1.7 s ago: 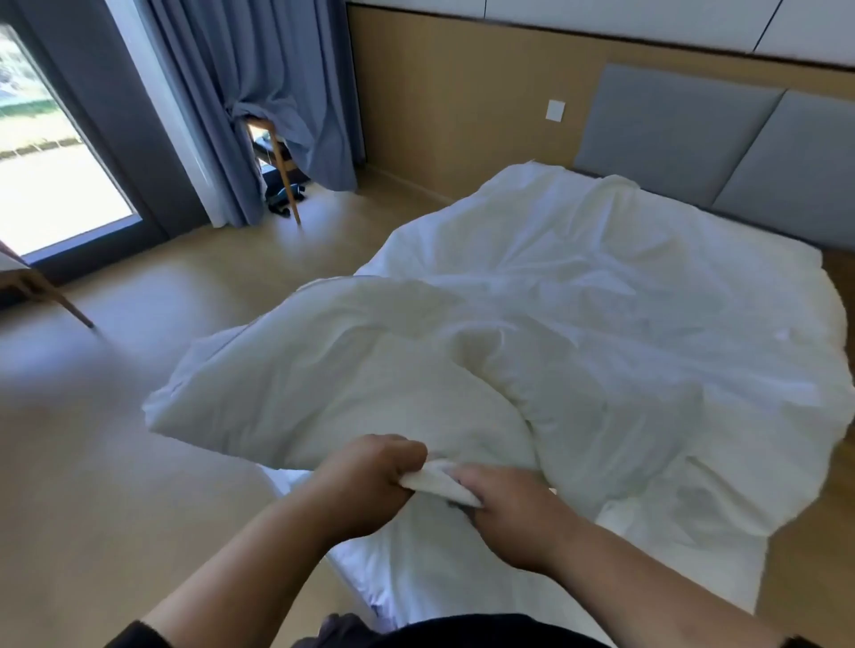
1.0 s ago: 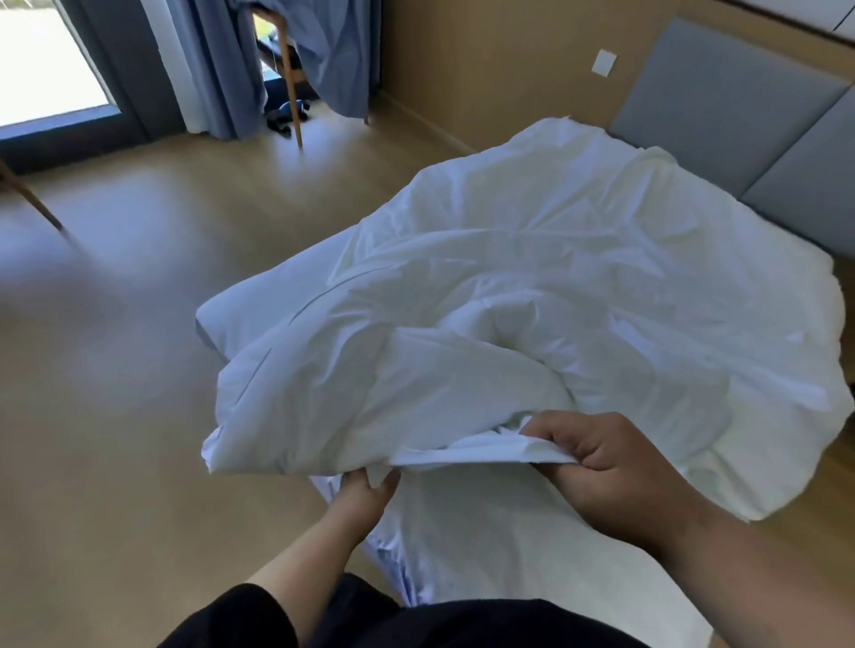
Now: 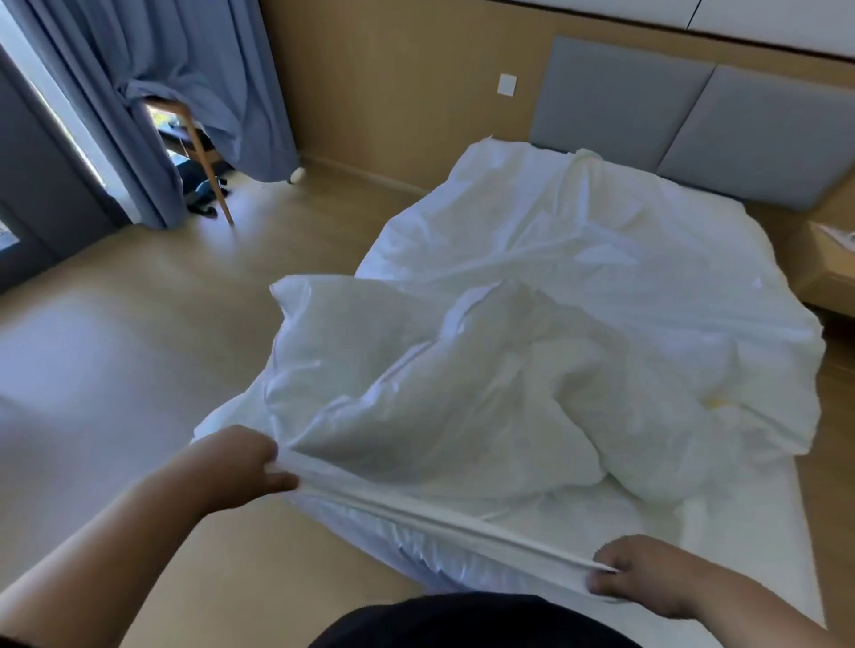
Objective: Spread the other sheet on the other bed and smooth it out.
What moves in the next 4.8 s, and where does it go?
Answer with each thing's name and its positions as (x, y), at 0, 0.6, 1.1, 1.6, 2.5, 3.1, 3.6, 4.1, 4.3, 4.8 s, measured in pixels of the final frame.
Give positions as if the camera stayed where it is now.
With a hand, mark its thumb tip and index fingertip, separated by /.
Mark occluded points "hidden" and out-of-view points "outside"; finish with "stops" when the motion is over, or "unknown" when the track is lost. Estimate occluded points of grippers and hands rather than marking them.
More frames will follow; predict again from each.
white duvet with cover: (548, 347) (524, 348) (539, 361) (585, 347) (617, 351) (664, 309) (621, 295) (653, 302) (683, 302) (713, 324)
left hand: (298, 475)/(265, 480) (278, 521)/(251, 520) (477, 488)/(465, 490) (583, 525)/(574, 528) (577, 370)/(543, 330) (650, 372)/(646, 340) (810, 467)/(777, 383) (751, 443)/(746, 404) (720, 401)/(710, 361) (750, 443)/(733, 427)
right hand: (585, 579)/(628, 581) (565, 531)/(567, 544) (592, 588)/(641, 594) outside (688, 542)/(703, 556) outside (832, 385)/(799, 375) outside outside/(853, 417) (802, 420)/(792, 420)

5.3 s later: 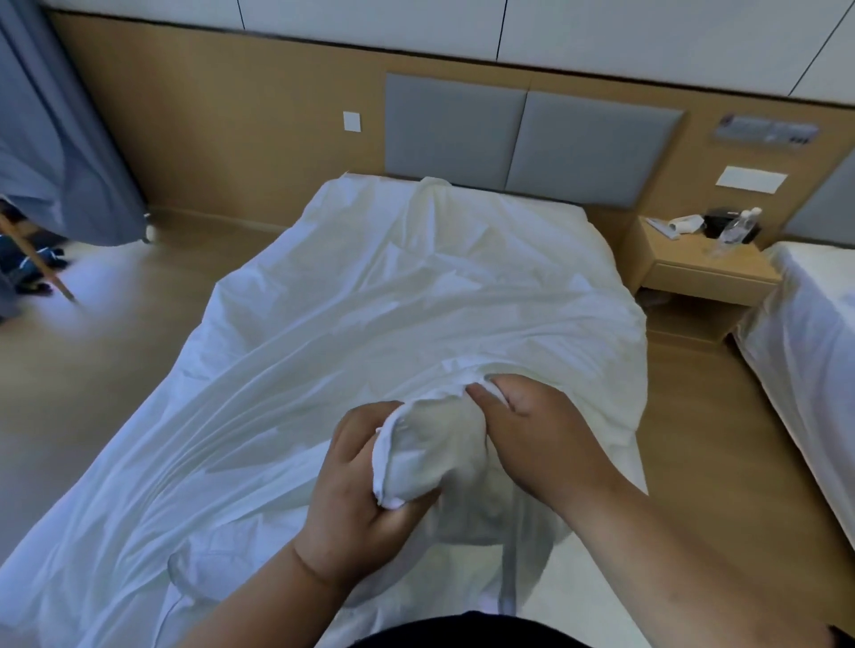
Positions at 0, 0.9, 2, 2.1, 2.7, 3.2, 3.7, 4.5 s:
white duvet with cover: (401, 374) (379, 374) (414, 357) (413, 360) (388, 349) (402, 342) (424, 354) (411, 338)
left hand: (434, 460)/(430, 419) (434, 458)/(449, 458) (396, 514)/(385, 516) (396, 533)/(383, 544) (516, 459)/(482, 496) (538, 424)/(508, 443) (428, 496)/(447, 479) (501, 433)/(504, 442)
right hand: (473, 382)/(490, 428) (431, 433)/(432, 408) (498, 419)/(523, 432) (493, 421)/(500, 429) (508, 495)/(499, 476) (537, 521)/(531, 528) (499, 474)/(501, 488) (504, 460)/(516, 460)

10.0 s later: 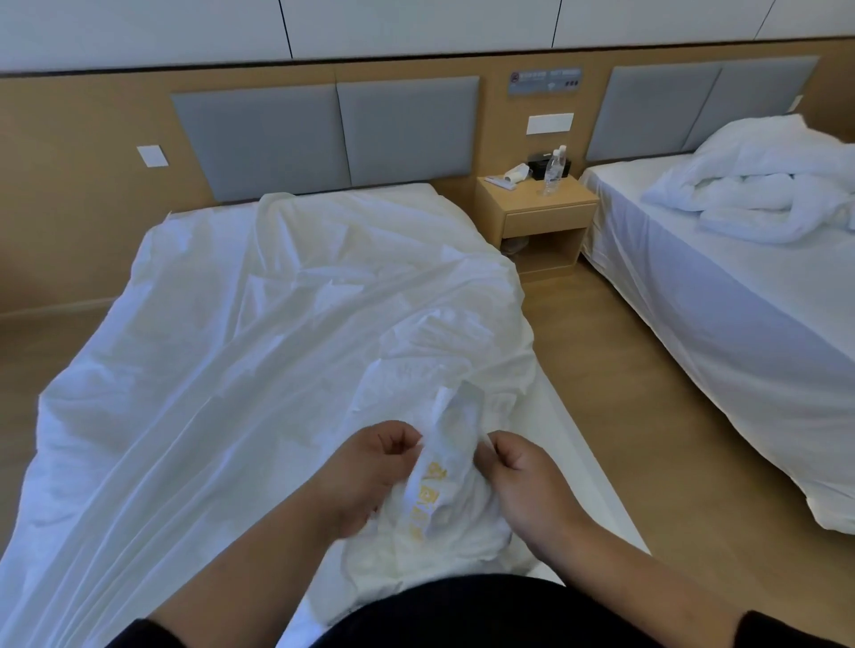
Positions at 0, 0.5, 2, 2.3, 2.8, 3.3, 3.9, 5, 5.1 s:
white duvet with cover: (294, 381) (300, 380) (510, 424) (459, 438) (407, 411) (452, 433) (444, 437) (313, 400) (313, 400)
left hand: (431, 469)/(429, 458) (439, 425)/(449, 431) (516, 556)/(495, 519) (492, 593)/(466, 607) outside/(369, 620) (516, 532)/(418, 480) (560, 512)/(546, 511) outside outside
right hand: (473, 445)/(483, 474) (486, 438)/(475, 442) (468, 602)/(423, 540) (516, 331)/(512, 322) unknown

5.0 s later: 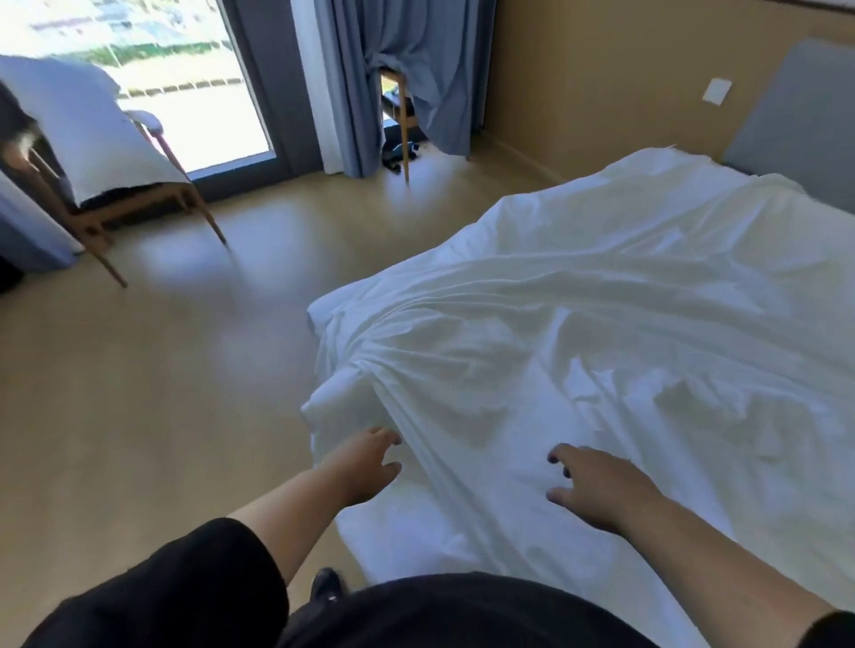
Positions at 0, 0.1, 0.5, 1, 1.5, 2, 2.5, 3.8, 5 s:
white duvet with cover: (601, 374) (601, 374) (601, 374) (601, 374) (440, 289) (426, 205) (439, 158) (501, 261) (445, 182)
left hand: (398, 462)/(396, 437) (355, 448)/(354, 427) (208, 434)/(219, 426) (222, 364)/(233, 367) (290, 325)/(296, 332) (319, 252)/(317, 266) (368, 189)/(365, 192) (449, 211)/(439, 219) (396, 186)/(402, 200)
right hand: (544, 488)/(546, 455) (487, 458)/(491, 430) (316, 406)/(334, 389) (324, 341)/(341, 334) (370, 350)/(384, 344) (365, 209)/(364, 203) (406, 169)/(403, 183) (395, 283)/(402, 313) (420, 295)/(445, 338)

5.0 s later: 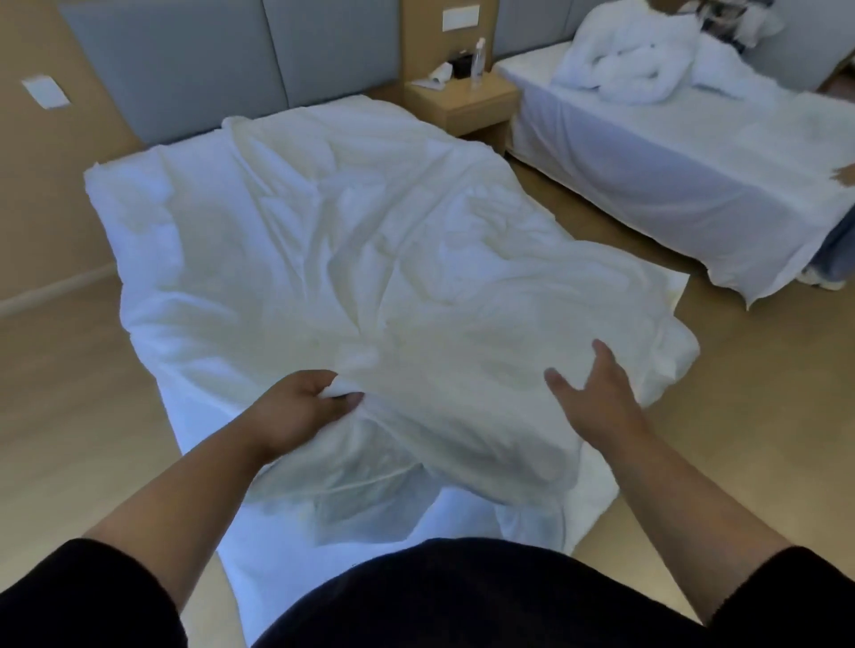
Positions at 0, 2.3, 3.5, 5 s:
white duvet with cover: (401, 307) (445, 247) (384, 235) (406, 244)
left hand: (362, 398)/(361, 402) (423, 291)/(421, 289) (357, 288)/(368, 303) (377, 305)/(355, 316)
right hand: (548, 370)/(594, 346) (462, 280)/(464, 291) (442, 216)/(440, 240) (542, 254)/(525, 263)

